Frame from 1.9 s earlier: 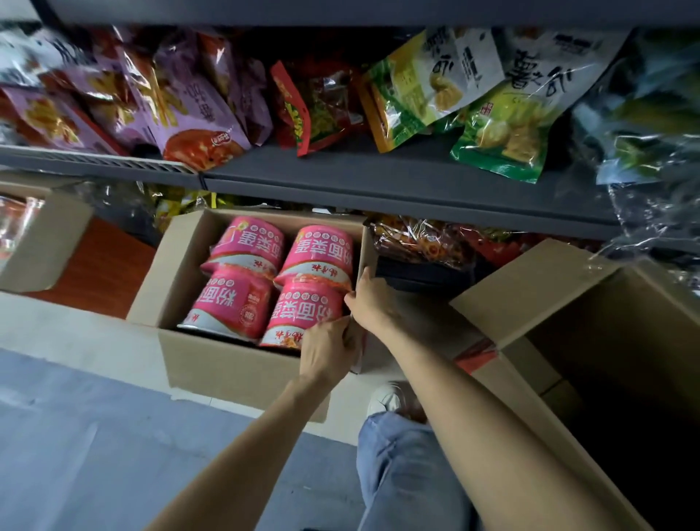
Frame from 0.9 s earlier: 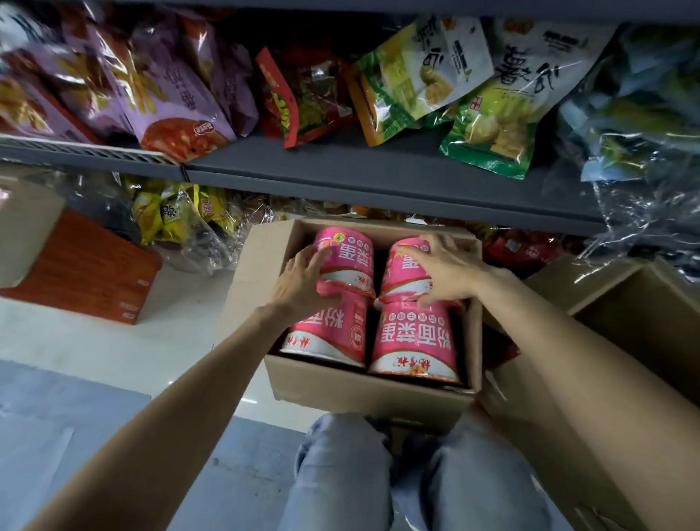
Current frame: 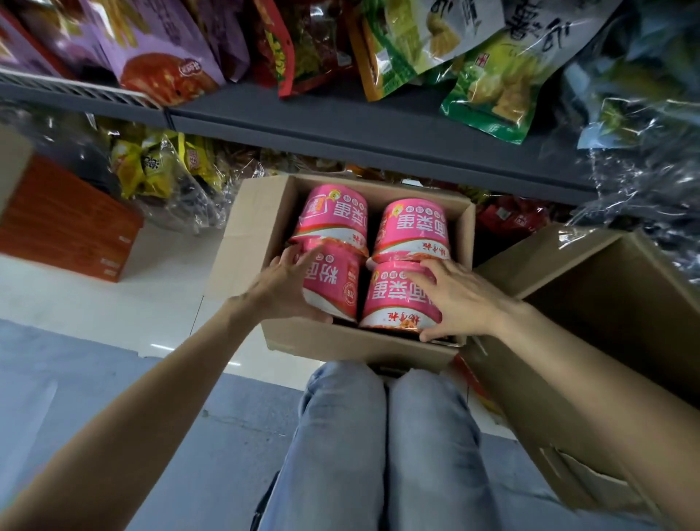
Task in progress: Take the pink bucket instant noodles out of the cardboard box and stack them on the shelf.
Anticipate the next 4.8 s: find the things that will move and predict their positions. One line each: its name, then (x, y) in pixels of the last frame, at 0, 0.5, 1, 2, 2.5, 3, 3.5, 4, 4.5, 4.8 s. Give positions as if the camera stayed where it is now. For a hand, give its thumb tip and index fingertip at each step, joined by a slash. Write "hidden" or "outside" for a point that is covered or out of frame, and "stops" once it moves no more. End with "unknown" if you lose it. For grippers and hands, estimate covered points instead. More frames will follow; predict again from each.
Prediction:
pink instant noodle bucket: (328, 279) (322, 279) (320, 268) (333, 217) outside outside outside outside stops
pink instant noodle bucket: (400, 296) (402, 292) (426, 288) (445, 219) outside hidden outside outside stops
pink instant noodle bucket: (412, 230) (412, 230) (412, 230) (412, 230) (412, 230) (412, 230) (412, 230) (412, 230) (404, 240) (400, 242)
left hand: (327, 319)/(321, 242) (318, 313)/(324, 311) (307, 253)/(311, 242) (317, 218)/(305, 211) outside outside unknown
right hand: (417, 336)/(402, 265) (416, 346)/(405, 327) (455, 273)/(463, 259) (470, 221)/(480, 220) unknown

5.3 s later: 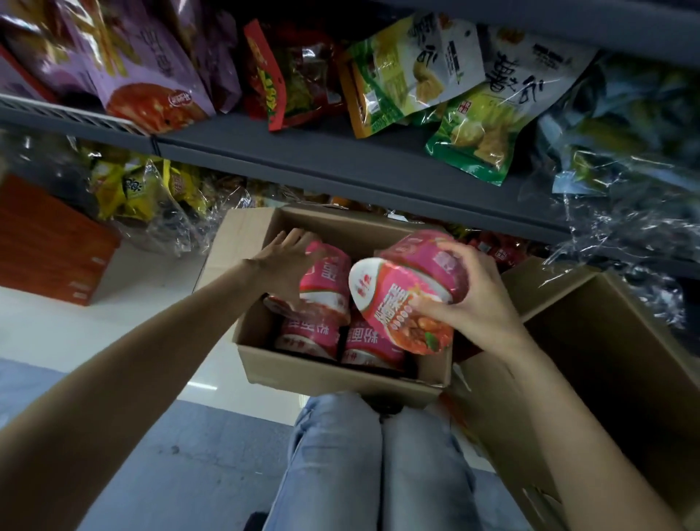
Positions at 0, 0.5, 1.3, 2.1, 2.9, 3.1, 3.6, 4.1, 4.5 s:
open cardboard noodle box: (345, 304) (345, 304) (345, 304) (345, 304) (345, 304) (345, 304) (357, 309) (358, 303) (360, 304)
pink instant noodle bucket: (317, 281) (361, 116) outside outside outside stops
pink instant noodle bucket: (410, 290) outside hidden outside outside stops
left hand: (309, 306)/(328, 243) (330, 103)/(312, 118) outside outside outside (278, 220)/(280, 204) (268, 269)/(264, 251) stops
right hand: (408, 304)/(435, 243) outside/(677, 74) unknown

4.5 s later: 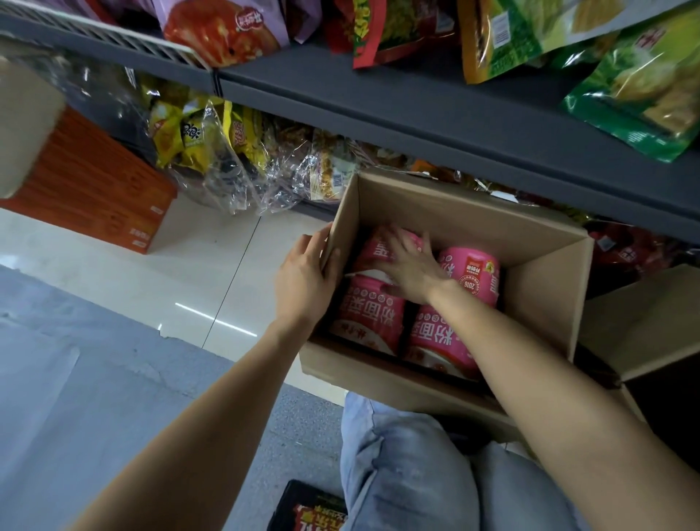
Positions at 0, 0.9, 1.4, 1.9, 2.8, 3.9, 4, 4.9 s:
pink instant noodle bucket: (388, 255) (388, 257) (385, 260) (384, 257) (557, 284) hidden hidden hidden
pink instant noodle bucket: (369, 317) (369, 317) (369, 317) (369, 317) (387, 300) (502, 70) outside outside
left hand: (335, 248)/(331, 223) (330, 260)/(327, 235) (330, 260)/(327, 232) (330, 258)/(327, 232) (394, 323)/(421, 258) unknown
right hand: (384, 289)/(364, 261) (392, 301)/(355, 267) (393, 297)/(373, 266) (386, 292)/(376, 226) (546, 310)/(633, 251) unknown

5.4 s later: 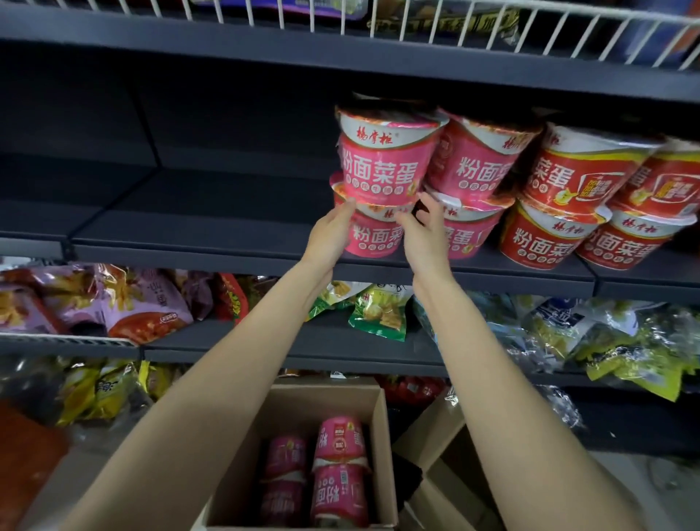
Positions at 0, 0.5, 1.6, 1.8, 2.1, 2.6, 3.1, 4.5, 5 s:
pink instant noodle bucket: (387, 153) hidden hidden hidden hidden hidden (382, 169) stops
pink instant noodle bucket: (340, 441) (340, 441) (335, 440) (327, 438) (321, 432) (327, 466) (287, 310) hidden hidden
pink instant noodle bucket: (339, 495) (339, 495) (339, 495) (339, 495) (339, 495) (339, 495) (339, 495) (339, 495) (320, 479)
left hand: (359, 197)/(366, 205) (237, 433)/(235, 413) (231, 448)/(227, 421) (232, 447)/(227, 420) (292, 468)/(274, 411) (306, 450)/(307, 437) (245, 328)/(256, 324) (245, 437)/(221, 412) (233, 443)/(228, 428)
right hand: (398, 211)/(412, 189) (325, 443)/(319, 424) (323, 462)/(319, 459) (341, 458)/(337, 451) (328, 433)/(335, 430) (328, 438)/(330, 415) (300, 370)/(335, 303) (314, 442)/(307, 423) (327, 508)/(314, 461)

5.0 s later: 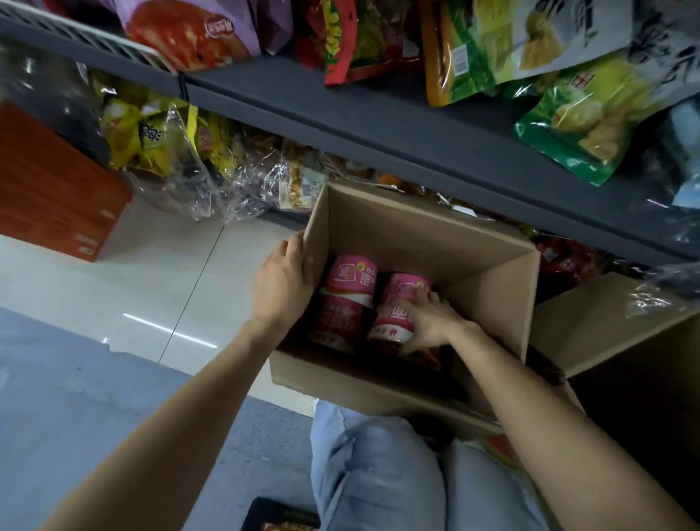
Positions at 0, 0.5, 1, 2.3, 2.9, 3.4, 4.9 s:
open cardboard noodle box: (402, 307) (505, 379) (505, 379) (505, 379) (559, 438) (568, 392) (491, 370)
pink instant noodle bucket: (402, 323) (497, 189) hidden hidden hidden hidden hidden
pink instant noodle bucket: (350, 279) (350, 279) (350, 279) (350, 279) (361, 282) (351, 274) (381, 323)
pink instant noodle bucket: (336, 323) (336, 323) (336, 323) (336, 323) (343, 339) (355, 333) (357, 329)
left hand: (306, 256)/(301, 234) (404, 243)/(391, 209) unknown
right hand: (403, 352)/(394, 297) (545, 200)/(515, 192) unknown

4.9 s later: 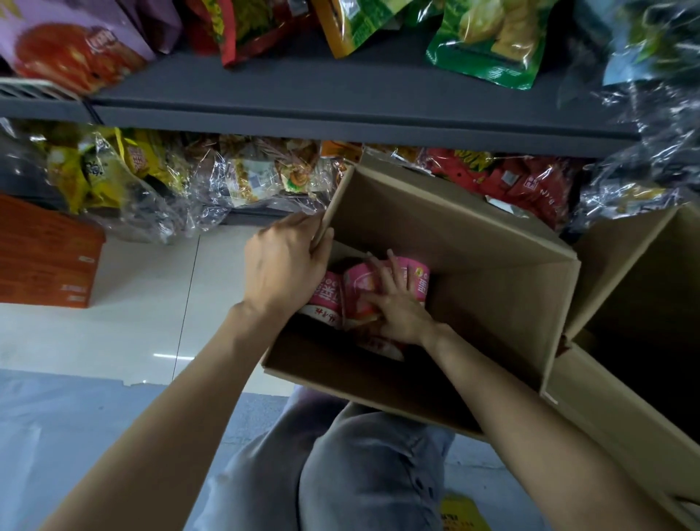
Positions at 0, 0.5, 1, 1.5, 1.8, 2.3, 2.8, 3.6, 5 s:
open cardboard noodle box: (421, 296) (407, 295) (338, 284) (338, 284) (338, 284) (338, 284) (349, 316) (390, 346) hidden
pink instant noodle bucket: (366, 293) (378, 289) (417, 101) hidden outside outside stops
pink instant noodle bucket: (323, 300) (321, 305) (313, 306) (313, 306) (313, 306) (313, 306) (311, 309) (328, 299) hidden
left hand: (322, 232)/(313, 241) (309, 216)/(294, 235) (268, 172)/(233, 115) unknown
right hand: (372, 325)/(358, 300) (384, 330)/(375, 262) (574, 54)/(535, 93) unknown

